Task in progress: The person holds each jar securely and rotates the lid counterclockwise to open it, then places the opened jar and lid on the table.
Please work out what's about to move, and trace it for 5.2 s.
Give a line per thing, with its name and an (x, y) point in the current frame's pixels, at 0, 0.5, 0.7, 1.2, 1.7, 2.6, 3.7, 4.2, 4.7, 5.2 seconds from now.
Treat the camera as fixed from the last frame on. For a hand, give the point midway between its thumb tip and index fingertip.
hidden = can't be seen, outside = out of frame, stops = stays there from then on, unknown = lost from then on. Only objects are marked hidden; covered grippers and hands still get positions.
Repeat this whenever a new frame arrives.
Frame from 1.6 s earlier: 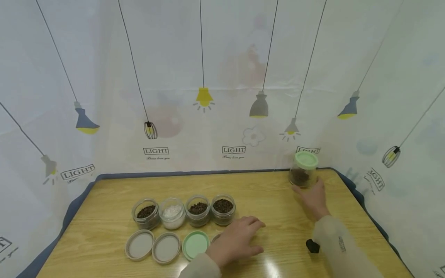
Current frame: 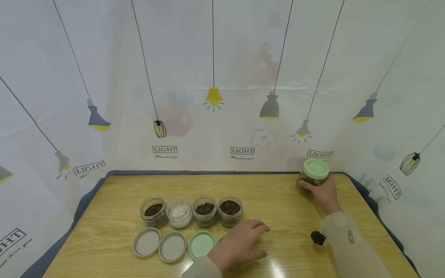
tall glass jar with dark spices: (310, 181) (302, 186) (295, 190) (277, 203) (267, 214) (264, 217) stops
light green jar lid: (316, 168) (307, 173) (300, 176) (280, 189) (269, 199) (265, 206) stops
left hand: (267, 236) (268, 235) (267, 233) (267, 218) (272, 200) (275, 210) (269, 202) (266, 202) (268, 198) (272, 205)
right hand: (308, 172) (299, 178) (291, 181) (273, 194) (264, 202) (259, 209) stops

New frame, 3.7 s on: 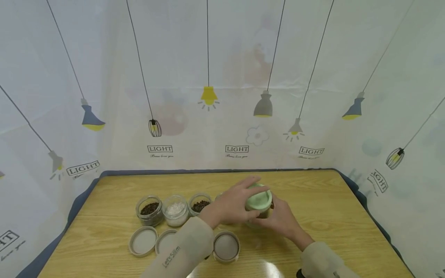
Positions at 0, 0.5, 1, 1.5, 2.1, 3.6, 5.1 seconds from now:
left hand: (264, 198) (261, 198) (263, 194) (266, 201) (265, 203) (265, 206) (267, 206)

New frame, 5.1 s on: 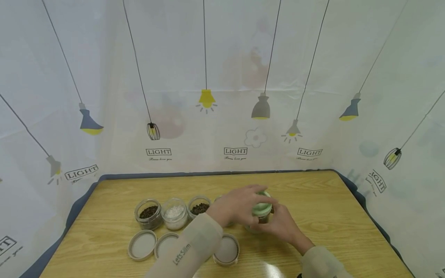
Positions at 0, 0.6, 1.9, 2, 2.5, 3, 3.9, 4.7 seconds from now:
tall glass jar with dark spices: (260, 216) (259, 215) (261, 214) (261, 213) (262, 203) stops
light green jar lid: (259, 204) (259, 202) (260, 199) (259, 202) (257, 221) (256, 240) (253, 247) (253, 249)
left hand: (266, 208) (268, 203) (269, 200) (269, 204) (268, 221) (265, 241) (263, 243) (256, 239)
right hand: (252, 208) (253, 206) (256, 202) (258, 201) stops

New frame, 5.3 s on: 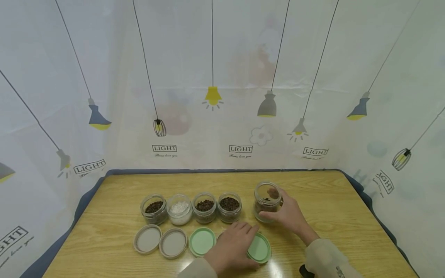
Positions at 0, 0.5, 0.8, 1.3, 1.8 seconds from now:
tall glass jar with dark spices: (267, 202) (266, 202) (265, 203) (259, 204) (257, 205)
left hand: (259, 240) (258, 241) (257, 242) (253, 242) (247, 242)

